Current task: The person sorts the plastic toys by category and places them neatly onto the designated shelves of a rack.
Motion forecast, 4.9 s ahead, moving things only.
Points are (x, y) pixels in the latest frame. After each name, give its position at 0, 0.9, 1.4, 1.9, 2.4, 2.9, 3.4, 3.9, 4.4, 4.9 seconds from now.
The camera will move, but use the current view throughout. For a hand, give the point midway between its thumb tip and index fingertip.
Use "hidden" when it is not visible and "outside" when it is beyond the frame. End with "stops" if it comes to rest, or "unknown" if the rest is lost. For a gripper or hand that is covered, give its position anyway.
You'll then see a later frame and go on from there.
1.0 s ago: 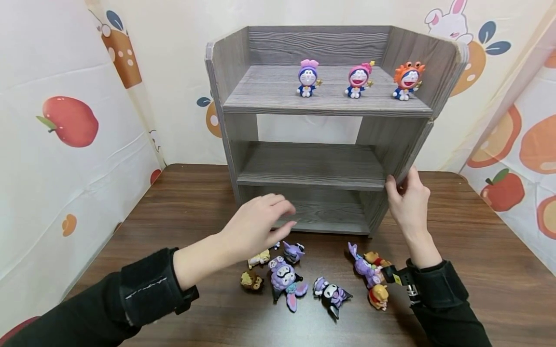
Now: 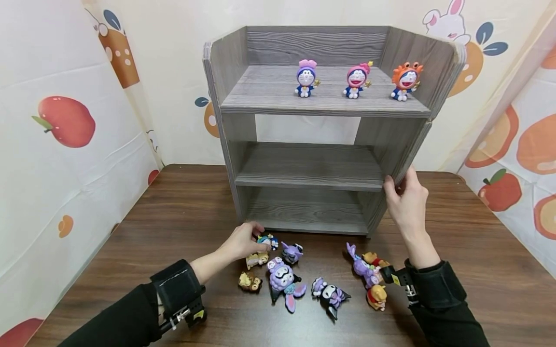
Doraemon figure with teal hat and yellow horns: (267, 242) (262, 235) (264, 235) (263, 235) (266, 227) (269, 200) (267, 136) (261, 85) (256, 77) (254, 78)
left hand: (267, 242) (264, 236) (263, 237) (266, 236) (269, 228) (273, 201) (272, 134) (263, 79) (257, 64) (254, 65)

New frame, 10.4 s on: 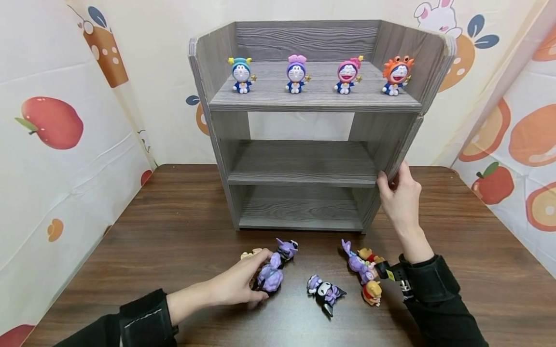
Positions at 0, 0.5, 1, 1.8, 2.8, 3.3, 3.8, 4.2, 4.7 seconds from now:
purple Kuromi figure with bunny ears: (270, 275) (269, 275) (269, 282) (270, 274) (270, 275) (269, 274) (268, 250) (266, 204) (262, 161)
left hand: (271, 282) (266, 268) (264, 285) (268, 279) (272, 279) (269, 276) (267, 252) (267, 208) (264, 161)

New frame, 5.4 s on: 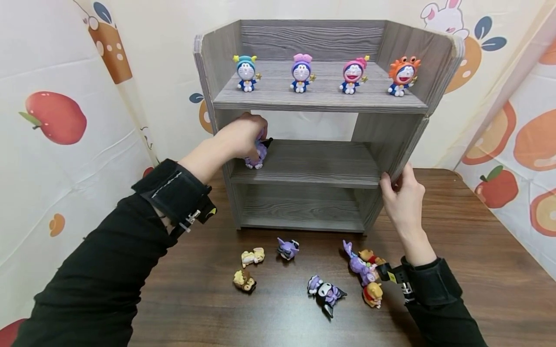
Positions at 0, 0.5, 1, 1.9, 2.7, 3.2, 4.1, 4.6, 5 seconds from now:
small purple Kuromi figure with pointed ears: (288, 249) (288, 249) (288, 249) (288, 249) (291, 251) (292, 252) (294, 248) (300, 228) (303, 192)
left hand: (257, 148) (257, 147) (260, 139) (295, 203) (292, 255) (290, 257) (292, 253) (301, 229) (303, 195)

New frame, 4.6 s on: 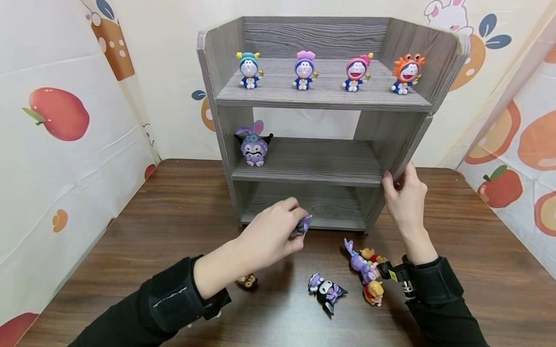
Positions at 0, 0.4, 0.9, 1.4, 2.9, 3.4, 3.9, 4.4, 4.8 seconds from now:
small purple Kuromi figure with pointed ears: (302, 226) (305, 190) (299, 161) (298, 156) stops
left hand: (303, 227) (305, 193) (298, 165) (296, 163) (253, 143) (222, 151) (234, 158) (236, 163) (236, 163)
right hand: (394, 165) (394, 165) (394, 164) (394, 164) (394, 165) (394, 164) (393, 164) (394, 164) (404, 158)

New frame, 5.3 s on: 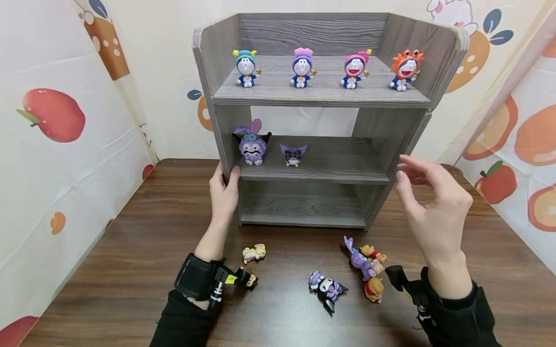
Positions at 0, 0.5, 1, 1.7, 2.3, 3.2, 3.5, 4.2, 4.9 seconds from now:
black Kuromi figure with purple bow: (328, 289) (328, 289) (328, 289) (324, 289) (329, 282) (326, 284) (330, 285) (331, 281) (335, 268)
right hand: (403, 164) (345, 211) (325, 264) (325, 293) (336, 288) (330, 287) (327, 286) (328, 288) (335, 271)

